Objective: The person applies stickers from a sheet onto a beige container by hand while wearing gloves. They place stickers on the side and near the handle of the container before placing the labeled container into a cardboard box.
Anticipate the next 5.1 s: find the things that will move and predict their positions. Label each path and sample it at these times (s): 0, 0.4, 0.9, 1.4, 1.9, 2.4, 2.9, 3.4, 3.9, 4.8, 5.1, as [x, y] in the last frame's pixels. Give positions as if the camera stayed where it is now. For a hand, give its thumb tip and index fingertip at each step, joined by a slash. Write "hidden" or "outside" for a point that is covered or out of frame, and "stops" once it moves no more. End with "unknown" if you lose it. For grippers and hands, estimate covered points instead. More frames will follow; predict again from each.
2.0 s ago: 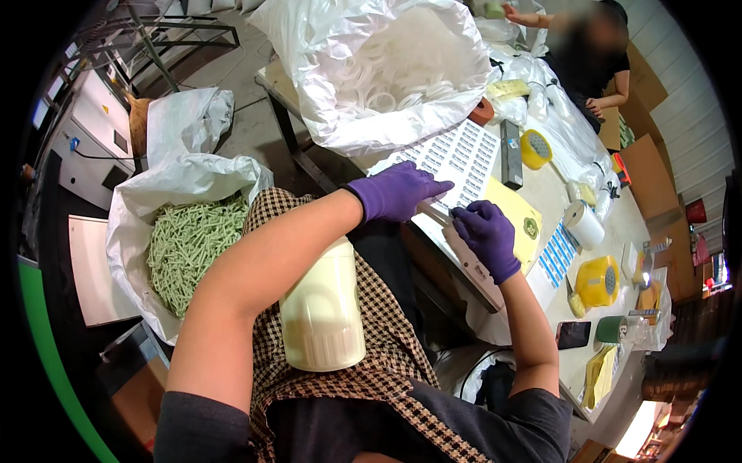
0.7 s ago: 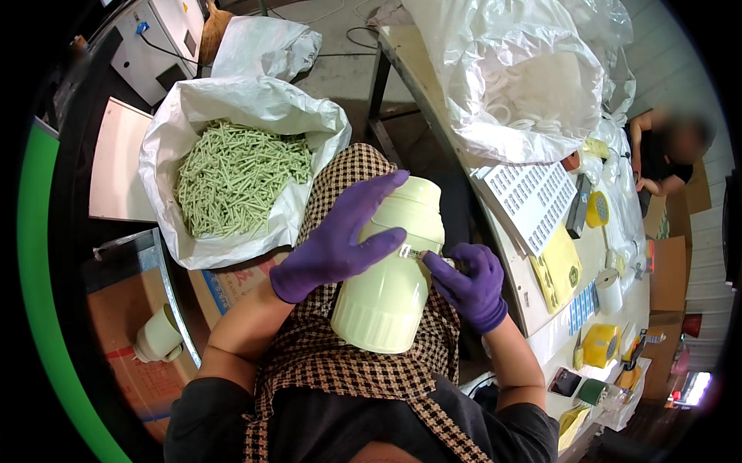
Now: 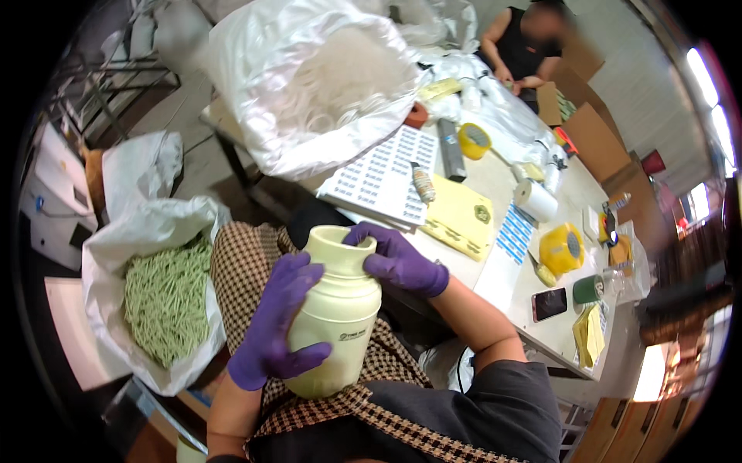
beige plastic thermos jug: [333, 315] [492, 66] [505, 61] [516, 58] stops
beige plastic thermos jug: [182, 462] [182, 462] [182, 462] [179, 404] [192, 314] [204, 316] [215, 317] [171, 299] [193, 329] [197, 327] [184, 301]
left hand: [330, 342]/[316, 272] [174, 332]/[163, 315] outside [204, 327]/[186, 316] [235, 286]/[214, 268] [247, 283]/[223, 261] [246, 323]/[215, 299] [181, 306]/[134, 289] [216, 345]/[155, 320] [226, 337]/[194, 316] [234, 316]/[191, 286]
right hand: [361, 269]/[345, 249] [442, 160]/[440, 135] [292, 246]/[274, 234] [278, 309]/[258, 291] [216, 369]/[192, 303] [225, 364]/[213, 319] [250, 348]/[242, 338] [243, 333]/[218, 312] [329, 110]/[335, 105] [217, 356]/[216, 349] [214, 336]/[214, 330]

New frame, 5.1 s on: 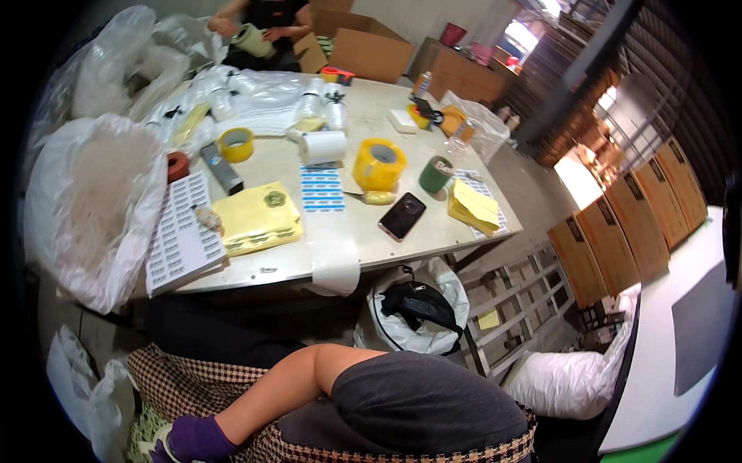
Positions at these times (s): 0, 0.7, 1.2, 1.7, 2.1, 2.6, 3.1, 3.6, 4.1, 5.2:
beige plastic thermos jug: [158, 444] [145, 406] [179, 379] [177, 381] [180, 390] [188, 389] [189, 388] [194, 381] [202, 381] [169, 404]
small blue and white sticker: hidden hidden hidden hidden hidden hidden hidden [324, 210] [155, 360] hidden
left hand: [186, 429]/[147, 429] [186, 420]/[138, 398] [229, 422]/[237, 404] [227, 422]/[238, 405] [246, 425]/[249, 413] [257, 425]/[263, 410] [258, 424]/[266, 410] [257, 420]/[270, 402] [254, 417]/[271, 401] [142, 361]/[131, 338]
right hand: [190, 454]/[186, 449] [218, 415]/[207, 422] [297, 329]/[282, 325] [289, 351]/[278, 348] [272, 367]/[266, 366] [323, 210]/[321, 194] [314, 209]/[315, 197] [313, 211]/[315, 205] [151, 353]/[154, 350] [272, 213]/[274, 209]

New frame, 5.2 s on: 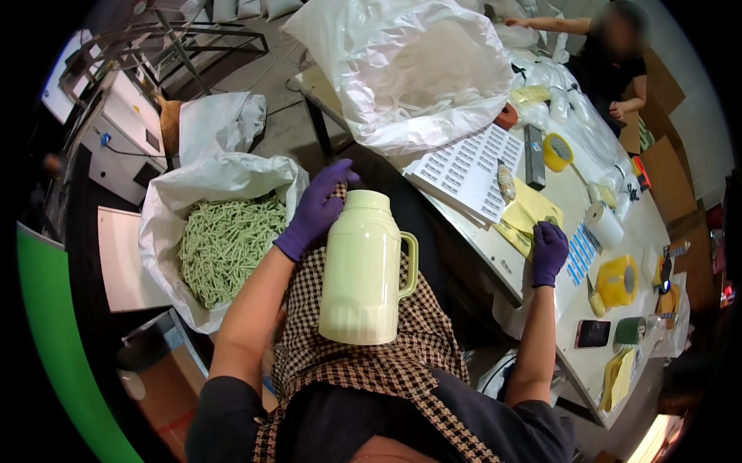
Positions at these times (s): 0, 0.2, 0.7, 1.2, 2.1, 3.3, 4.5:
yellow sheet with one green sticker: [530, 211] [538, 200] [319, 318] [312, 343] [283, 296] [475, 273] hidden
green flower-shaped sticker: [551, 221] [572, 217] [359, 294] [368, 282] [380, 268] [369, 266] hidden
left hand: [338, 198]/[352, 177] [316, 195]/[324, 165] [327, 302]/[349, 244] [321, 314]/[335, 258] [252, 277]/[253, 248] [340, 196]/[348, 178] [453, 218]/[467, 195]
right hand: [537, 229]/[540, 227] [551, 237]/[551, 235] [369, 342]/[367, 315] [354, 305]/[349, 296] [384, 254]/[383, 250] [487, 279]/[480, 273] [499, 182]/[504, 166]

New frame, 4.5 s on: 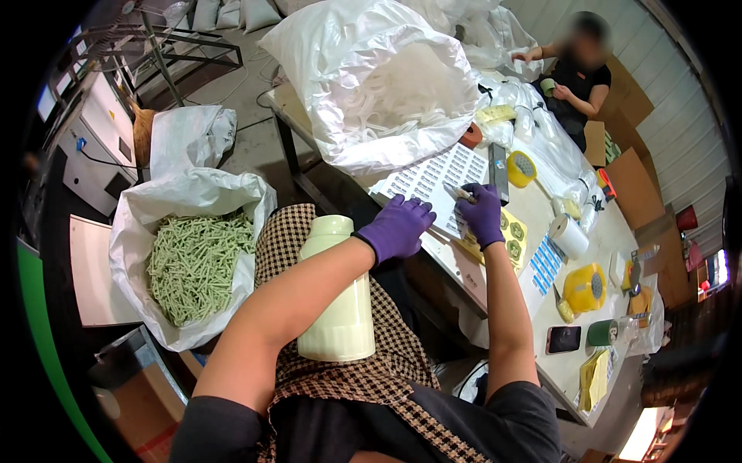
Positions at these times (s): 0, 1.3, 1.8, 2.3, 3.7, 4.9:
beige plastic thermos jug: [337, 303] [337, 303] [330, 296] [364, 299] hidden hidden
beige plastic thermos jug: [107, 403] [107, 403] [107, 403] [107, 403] [100, 415] [227, 242]
small knife with taped handle: [464, 194] [390, 267] [370, 279] [441, 197] hidden [463, 177]
small black logo label: hidden hidden [344, 271] [384, 302] hidden hidden
left hand: [417, 235]/[431, 213] [329, 196]/[341, 174] [331, 264]/[319, 220] [363, 301]/[355, 239] unknown
right hand: [463, 200]/[468, 184] [392, 277]/[384, 255] [364, 292]/[351, 268] [423, 243]/[429, 204] [348, 222]/[340, 213] [283, 277]/[258, 262]

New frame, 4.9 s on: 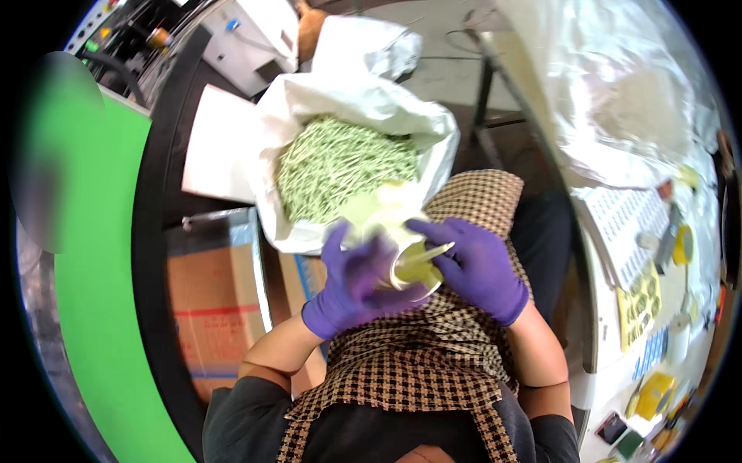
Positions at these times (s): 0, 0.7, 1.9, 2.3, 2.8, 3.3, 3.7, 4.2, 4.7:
beige plastic thermos jug: [388, 231] [437, 260] [514, 265] [507, 265] [517, 259] [527, 316] [514, 302] [501, 297] [486, 293]
green flower-shaped sticker: hidden hidden hidden hidden hidden hidden hidden [673, 307] [506, 312]
small blue and white sticker: hidden hidden hidden [562, 237] [539, 198] hidden hidden hidden hidden
left hand: [412, 288]/[404, 251] [433, 260]/[426, 217] [442, 339]/[464, 351] [451, 335]/[465, 361] [446, 324]/[472, 338] [478, 192]/[502, 201] [486, 173]/[527, 205] [487, 173]/[538, 201] [481, 171]/[537, 196]
right hand: [431, 256]/[411, 227] [409, 277]/[402, 252] [640, 368]/[643, 371] [576, 237]/[571, 234] [570, 220]/[599, 196] [638, 278]/[646, 274] [644, 287]/[644, 284] [667, 324]/[670, 308] [524, 308]/[522, 291]

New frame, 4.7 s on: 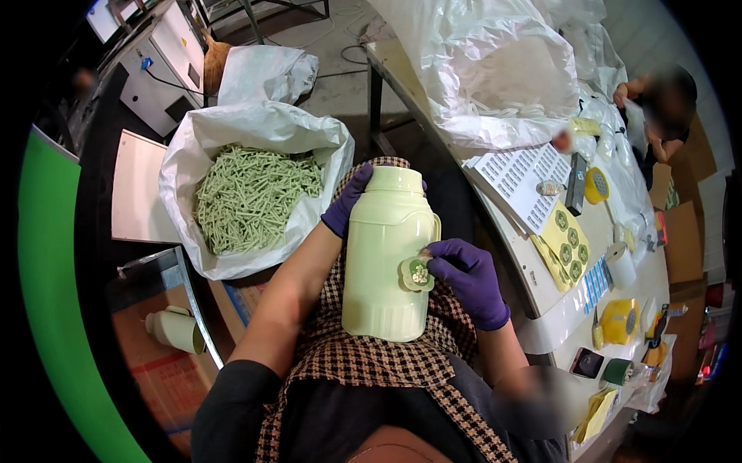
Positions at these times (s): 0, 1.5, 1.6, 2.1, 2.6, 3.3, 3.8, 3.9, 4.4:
beige plastic thermos jug: [388, 255] [408, 252] [407, 256] [407, 256] [407, 256] [404, 246] [403, 245] [402, 246] [374, 252]
small knife with taped handle: [551, 189] [545, 186] [541, 186] [536, 197] [550, 179] [439, 245] [484, 237] [532, 218] [555, 207]
left hand: [364, 165]/[419, 175] [424, 182]/[415, 170] [428, 177]/[424, 155] [502, 226]/[516, 203] [511, 217]/[518, 206] [401, 213]/[402, 175] [403, 208]/[402, 164] [405, 182]/[398, 152] [342, 178]/[351, 169]
right hand: [431, 266]/[425, 253] [537, 181]/[559, 175] [537, 183]/[556, 176] [540, 199]/[543, 188] [557, 181]/[557, 173] [429, 256]/[430, 226] [487, 253]/[486, 221] [525, 235]/[533, 205] [453, 108]/[470, 106]

